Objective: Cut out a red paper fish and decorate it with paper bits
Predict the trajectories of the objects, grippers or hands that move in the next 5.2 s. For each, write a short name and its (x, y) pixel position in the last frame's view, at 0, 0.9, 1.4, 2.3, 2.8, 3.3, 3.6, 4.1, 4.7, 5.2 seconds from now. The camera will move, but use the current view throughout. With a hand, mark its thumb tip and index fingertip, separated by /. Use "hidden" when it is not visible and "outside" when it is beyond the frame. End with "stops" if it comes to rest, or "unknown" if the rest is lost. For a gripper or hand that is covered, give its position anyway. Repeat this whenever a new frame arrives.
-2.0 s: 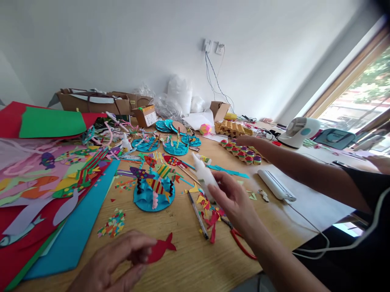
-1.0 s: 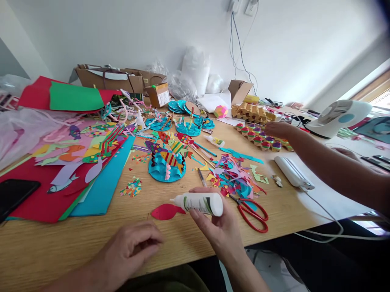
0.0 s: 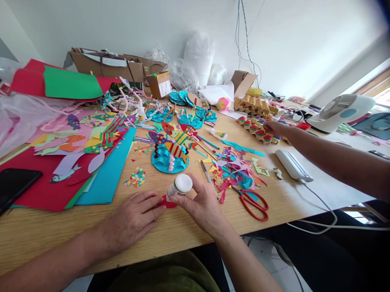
white glue bottle: (179, 187) (189, 188) (197, 196) (195, 214) (202, 201) (191, 191) (183, 191) (181, 188) stops
right hand: (169, 192)/(176, 193) (180, 193)/(187, 189) (193, 199)/(202, 190) (202, 223)/(189, 215) (196, 209)/(205, 197) (182, 199)/(186, 187) (171, 201)/(177, 191) (170, 196)/(177, 193) (167, 191)/(176, 193) (170, 193)/(177, 189)

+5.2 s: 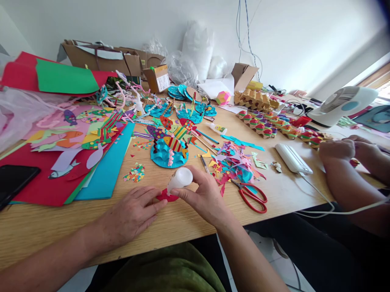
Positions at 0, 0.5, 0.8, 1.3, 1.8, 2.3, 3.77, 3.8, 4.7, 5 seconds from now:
white glue bottle: (180, 180) (175, 179) (173, 178) (172, 177) (172, 177) (169, 178) (176, 186) (176, 186) (179, 180) (175, 180)
right hand: (169, 187)/(177, 183) (166, 188)/(174, 185) (164, 186)/(171, 182) (163, 183)/(171, 181) (163, 182)/(171, 182) (161, 182)/(169, 184) (163, 193)/(173, 190) (163, 193)/(173, 190) (167, 185)/(178, 186) (164, 185)/(173, 185)

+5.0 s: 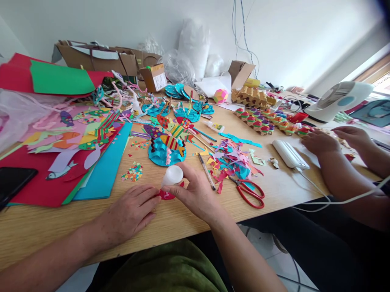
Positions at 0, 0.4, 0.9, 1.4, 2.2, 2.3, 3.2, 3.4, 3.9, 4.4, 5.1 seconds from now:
white glue bottle: (172, 178) (179, 180) (182, 177) (177, 174) (173, 173) (177, 172) (170, 173) (173, 172) (179, 177) (189, 179) (194, 183)
left hand: (154, 208)/(162, 201) (153, 209)/(164, 201) (156, 210)/(169, 202) (161, 214)/(171, 198) (162, 214)/(171, 199) (160, 214)/(171, 199) (160, 214)/(170, 199) (160, 214)/(171, 199) (158, 214)/(170, 199) (160, 213)/(171, 199) (163, 216)/(165, 199)
right hand: (161, 183)/(170, 183) (170, 186)/(177, 182) (171, 184)/(179, 182) (168, 180)/(176, 179) (165, 178)/(174, 179) (167, 178)/(176, 179) (160, 183)/(168, 177) (164, 182)/(171, 175) (171, 185)/(177, 178) (178, 187)/(185, 181) (185, 190)/(192, 183)

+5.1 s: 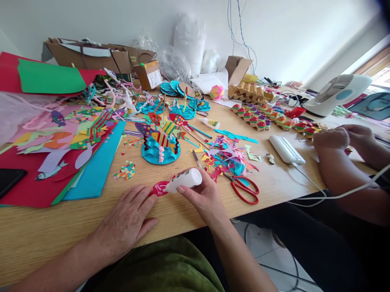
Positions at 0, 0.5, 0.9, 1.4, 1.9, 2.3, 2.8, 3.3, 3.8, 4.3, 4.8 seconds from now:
white glue bottle: (184, 180) (183, 181) (177, 173) (165, 170) (167, 168) (171, 167) (178, 170) (175, 175) (173, 177) (180, 166) (165, 171)
right hand: (175, 188)/(182, 180) (176, 187)/(183, 180) (167, 181)/(173, 174) (154, 182)/(160, 173) (157, 178)/(163, 169) (162, 178)/(167, 170) (167, 180)/(174, 173) (164, 185)/(171, 178) (163, 187)/(169, 178) (168, 176)/(177, 172) (153, 182)/(159, 172)

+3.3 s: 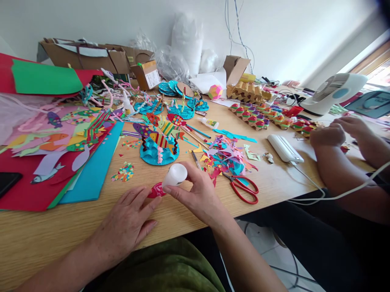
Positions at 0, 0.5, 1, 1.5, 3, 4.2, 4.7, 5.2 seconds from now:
white glue bottle: (174, 176) (172, 178) (179, 167) (163, 172) (165, 178) (164, 168) (173, 166) (175, 168)
right hand: (163, 187)/(170, 179) (162, 188)/(168, 180) (167, 178)/(176, 173) (152, 184)/(158, 174) (154, 188)/(160, 181) (154, 179)/(159, 170) (163, 175)/(170, 170) (166, 178)/(171, 171)

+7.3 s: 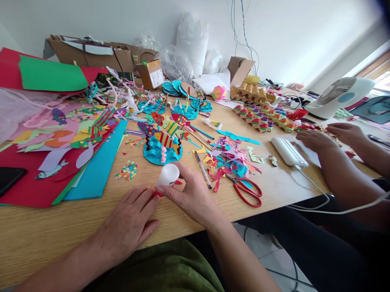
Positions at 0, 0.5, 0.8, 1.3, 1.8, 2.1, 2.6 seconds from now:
white glue bottle: (168, 176) (172, 172) (170, 174) (174, 172) (181, 169) (172, 178) (167, 171)
right hand: (157, 186)/(163, 178) (161, 182)/(167, 174) (162, 183)/(167, 175) (164, 180)/(170, 174) (170, 179)/(175, 170) (162, 189)/(167, 177) (157, 182)/(161, 171)

